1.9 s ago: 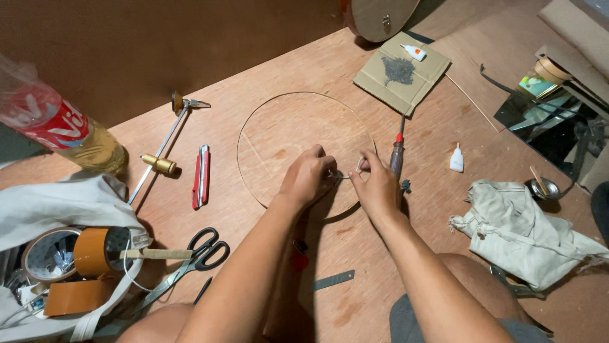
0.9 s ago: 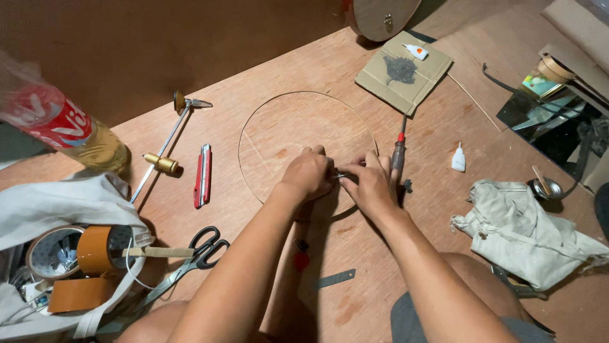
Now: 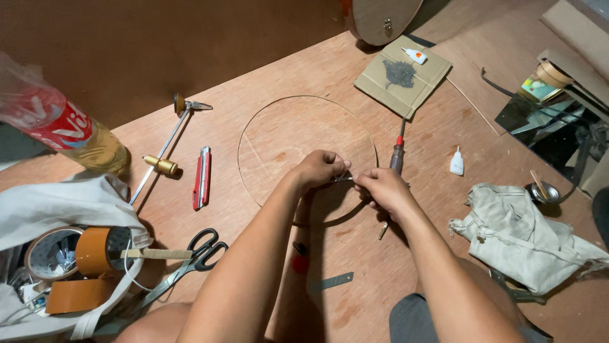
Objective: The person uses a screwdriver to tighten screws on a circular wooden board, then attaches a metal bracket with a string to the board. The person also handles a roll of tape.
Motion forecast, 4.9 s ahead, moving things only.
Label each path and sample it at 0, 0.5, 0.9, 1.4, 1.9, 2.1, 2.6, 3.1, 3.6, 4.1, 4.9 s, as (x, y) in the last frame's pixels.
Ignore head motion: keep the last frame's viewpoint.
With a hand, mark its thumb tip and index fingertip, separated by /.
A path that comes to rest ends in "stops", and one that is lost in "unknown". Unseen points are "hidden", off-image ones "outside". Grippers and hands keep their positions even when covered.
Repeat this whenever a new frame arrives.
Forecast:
white string: (344, 178) (351, 176) (351, 169) (339, 181) (335, 194) (336, 195) (332, 181) (329, 176) (330, 183) (336, 180) (337, 180)
left hand: (349, 168)/(347, 173) (347, 173)/(354, 171) (345, 171)/(343, 169) (325, 201)/(325, 175) (319, 218)/(321, 210) (321, 221)/(324, 210) (333, 188)/(333, 184) (332, 187)/(331, 176) (334, 185)/(326, 169) (332, 182)/(324, 168) (334, 186)/(333, 173)
right hand: (353, 181)/(354, 186) (354, 175)/(350, 180) (354, 177)/(353, 171) (346, 173)/(347, 167) (342, 183)/(342, 177) (343, 186)/(341, 180) (339, 182)/(337, 171) (338, 183)/(329, 178) (347, 188)/(334, 166) (340, 186)/(346, 159) (340, 185)/(345, 174)

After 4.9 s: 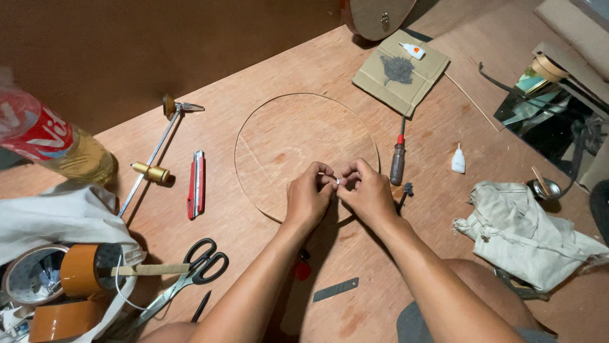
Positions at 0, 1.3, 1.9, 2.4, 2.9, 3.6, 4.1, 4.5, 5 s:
white string: (337, 181) (342, 181) (339, 185) (342, 181) (338, 184) (342, 179) (338, 183) (333, 190) (333, 195)
left hand: (334, 187)/(333, 174) (333, 185)/(330, 188) (335, 189)/(333, 187) (335, 190)/(332, 190) (335, 190)/(332, 190) (331, 192)/(327, 190) (333, 184)/(337, 182) (322, 199)/(321, 184) (324, 193)/(327, 177)
right hand: (340, 186)/(345, 175) (357, 180)/(350, 176) (347, 181)/(341, 173) (351, 179)/(349, 179) (340, 181)/(339, 173) (357, 161)/(359, 165) (365, 158)/(369, 155) (342, 256)/(339, 250) (343, 291)/(344, 280)

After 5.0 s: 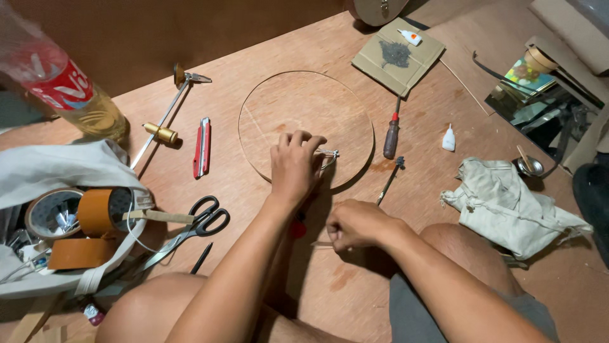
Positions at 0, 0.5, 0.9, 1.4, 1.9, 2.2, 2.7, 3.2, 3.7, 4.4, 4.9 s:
loose gray cutter blade: (325, 245) (335, 151) (325, 153) (347, 205) (344, 231) (342, 254) stops
roll of brown packing tape: (105, 212) (105, 212) (105, 212) (105, 212) (105, 212) (108, 214) (184, 198) (296, 241) (292, 229) (304, 216) (304, 226)
left hand: (321, 159)/(324, 143) (320, 152)/(318, 152) (320, 151)/(318, 151) (307, 141)/(305, 156) (265, 214)/(270, 227) (130, 211)/(119, 203) (215, 192)/(194, 189) (276, 232)/(283, 227) (294, 245)/(292, 225) (317, 245)/(313, 211) (317, 239)/(308, 215)
right hand: (336, 249)/(337, 241) (338, 165)/(340, 151) (328, 162)/(326, 152) (350, 211)/(345, 205) (284, 205)/(298, 217) (233, 234)/(244, 243) (269, 244)/(264, 229) (309, 273)/(292, 233) (310, 237)/(308, 230) (327, 205)/(325, 203) (321, 236)/(316, 231)

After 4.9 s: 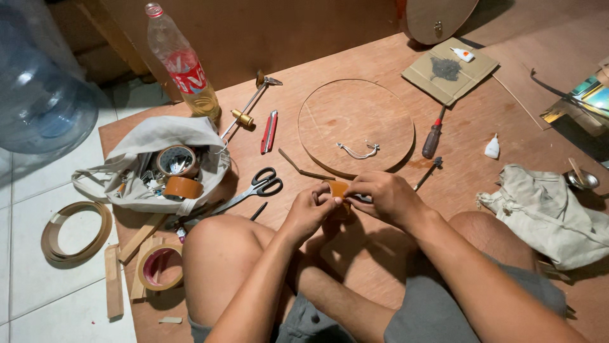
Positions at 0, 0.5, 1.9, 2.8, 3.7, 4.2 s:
roll of brown packing tape: (337, 195) (339, 198) (331, 213) (333, 216) (333, 226) (325, 214)
left hand: (346, 203)/(342, 187) (342, 204)/(340, 190) (340, 197)/(330, 169) (341, 205)/(334, 173) (349, 211)/(341, 168) (337, 198)/(317, 161)
right hand: (349, 199)/(346, 195) (359, 187)/(365, 187) (364, 207)/(368, 202) (353, 186)/(347, 180) (361, 184)/(361, 180) (351, 222)/(351, 208)

